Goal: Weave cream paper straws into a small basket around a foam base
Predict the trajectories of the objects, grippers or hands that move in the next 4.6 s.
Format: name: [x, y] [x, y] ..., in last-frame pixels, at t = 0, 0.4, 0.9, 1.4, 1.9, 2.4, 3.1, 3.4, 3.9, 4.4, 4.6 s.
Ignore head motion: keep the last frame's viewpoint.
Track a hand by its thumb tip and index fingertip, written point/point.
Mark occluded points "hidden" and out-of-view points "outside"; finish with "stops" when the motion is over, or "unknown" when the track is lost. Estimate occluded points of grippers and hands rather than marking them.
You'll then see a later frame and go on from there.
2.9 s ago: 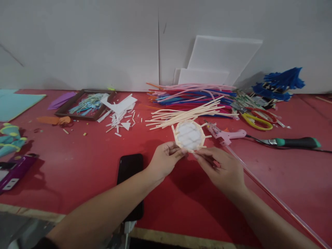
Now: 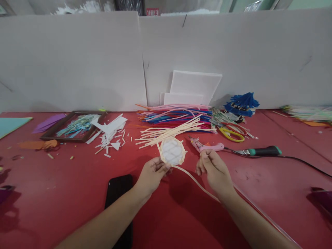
small woven cream basket with white foam base: [172, 151] [174, 152] [175, 154] [176, 153] [170, 149] [176, 153] [178, 153] [174, 150] [175, 151] [180, 154] [180, 155]
long cream weaving straw: [198, 184] [183, 170] [186, 174] [186, 173] [196, 175] [207, 186] [200, 190] [193, 191] [175, 197] [182, 199] [191, 199]
left hand: [176, 164]/[170, 163] [179, 166]/[171, 163] [180, 168]/[172, 166] [181, 167]/[175, 164] [175, 162]/[170, 159] [178, 165]/[174, 163] [176, 170]/[174, 167] [170, 168]/[169, 166] [173, 167]/[171, 164] [177, 170]/[174, 164] [181, 172]/[176, 165]
right hand: [202, 151]/[201, 162] [184, 171]/[190, 176] [185, 175]/[185, 177] [186, 171]/[187, 175] [195, 175]/[190, 175] [186, 176]/[184, 169] [193, 187]/[186, 177] [196, 188]/[184, 178] [185, 197]/[173, 188] [176, 187]/[176, 189] [181, 179]/[182, 187]

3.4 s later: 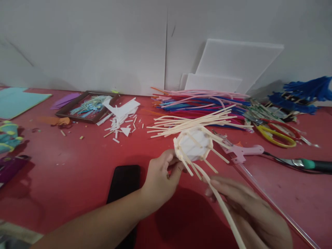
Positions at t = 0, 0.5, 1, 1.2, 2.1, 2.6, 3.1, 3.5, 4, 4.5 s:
small woven cream basket with white foam base: [195, 145] [195, 145] [201, 150] [201, 151] [207, 158] [206, 157] [202, 154] [205, 155] [203, 151] [208, 154]
long cream weaving straw: [223, 206] [192, 205] [201, 209] [214, 213] [225, 226] [227, 227] [223, 223] [224, 222] hidden hidden
left hand: [186, 165]/[186, 162] [190, 165]/[187, 160] [196, 170]/[192, 162] [202, 173]/[193, 163] [209, 180]/[204, 182] [205, 179]/[199, 180] [202, 174]/[199, 174] [205, 178]/[201, 173] [205, 168]/[196, 168] [207, 172]/[197, 171]
right hand: [226, 201]/[211, 186] [205, 208]/[192, 195] [194, 192]/[191, 192] [202, 184]/[200, 192] [201, 186]/[200, 194] [203, 183]/[206, 192] [200, 175]/[204, 184] [204, 173]/[210, 184] [209, 179]/[202, 174] [212, 181]/[200, 171]

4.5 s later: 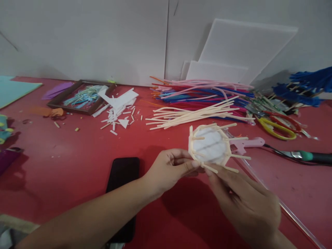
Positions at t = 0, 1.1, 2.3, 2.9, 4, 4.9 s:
small woven cream basket with white foam base: [210, 145] [211, 148] [216, 152] [218, 152] [193, 135] [192, 136]
pink hot glue gun: [240, 143] [240, 143] [240, 143] [240, 143] [270, 122] [299, 137]
long cream weaving straw: hidden hidden [237, 210] [234, 209] [240, 189] [235, 187]
left hand: [208, 164]/[197, 162] [209, 175]/[198, 157] [212, 181]/[203, 171] [212, 181]/[204, 174] [194, 150]/[182, 151] [195, 151]/[181, 150]
right hand: [212, 172]/[200, 163] [212, 175]/[202, 169] [211, 170]/[206, 156] [209, 171]/[207, 159] [248, 131]/[250, 138] [252, 159]/[255, 157]

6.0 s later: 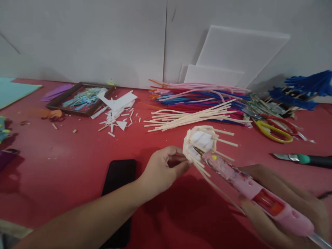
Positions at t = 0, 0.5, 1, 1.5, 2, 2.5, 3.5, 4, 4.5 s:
small woven cream basket with white foam base: [200, 143] [203, 147] [204, 147] [204, 148] [203, 146] [202, 146] [201, 148] [200, 147] [181, 132]
pink hot glue gun: [252, 190] [252, 191] [256, 190] [253, 187] [252, 186] [255, 182] [254, 180] [255, 183] hidden
long cream weaving straw: [222, 194] [224, 197] [226, 199] [226, 199] [225, 199] [225, 200] [226, 203] [224, 200] [232, 171]
left hand: [197, 167]/[189, 160] [197, 170]/[192, 165] [198, 170]/[192, 163] [196, 170]/[193, 164] [203, 173]/[192, 163] [204, 174]/[191, 163] [196, 171]/[191, 166] [196, 170]/[189, 163] [181, 145]/[176, 146]
right hand: [244, 191]/[238, 180] [245, 189]/[240, 181] [248, 192]/[244, 186] [245, 190]/[242, 186] [245, 191]/[240, 181] [248, 188]/[270, 205] [256, 184]/[267, 200] [261, 195]/[254, 188] unknown

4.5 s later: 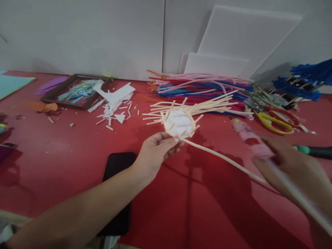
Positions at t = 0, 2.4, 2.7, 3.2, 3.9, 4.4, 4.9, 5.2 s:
small woven cream basket with white foam base: [179, 124] [205, 146] [208, 150] [210, 156] [213, 160] stops
left hand: [180, 138]/[175, 138] [201, 168]/[196, 163] [201, 171]/[197, 167] [202, 176]/[203, 173] [201, 177]/[206, 176] stops

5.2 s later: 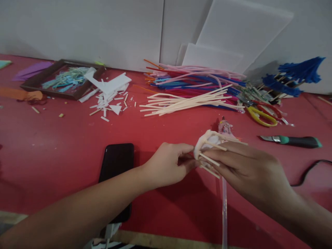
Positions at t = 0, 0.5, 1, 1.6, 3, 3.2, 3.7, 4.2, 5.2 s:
small woven cream basket with white foam base: [209, 147] [208, 147] [203, 143] [204, 146] [205, 143] [207, 145] [208, 148] [205, 146] [202, 147]
left hand: [199, 163]/[201, 165] [197, 162]/[198, 163] [193, 155]/[197, 156] [194, 156]/[195, 161] [191, 153]/[193, 153] [191, 155]/[194, 156] [195, 159]/[192, 164] [192, 155]/[194, 160] [189, 153]/[190, 155]
right hand: [212, 154]/[199, 159] [215, 156]/[200, 157] [206, 154]/[199, 152] [205, 154]/[197, 153] [206, 144]/[200, 143] [205, 147]/[199, 146] [206, 153]/[200, 153] [208, 148]/[200, 153] [201, 149]/[194, 149]

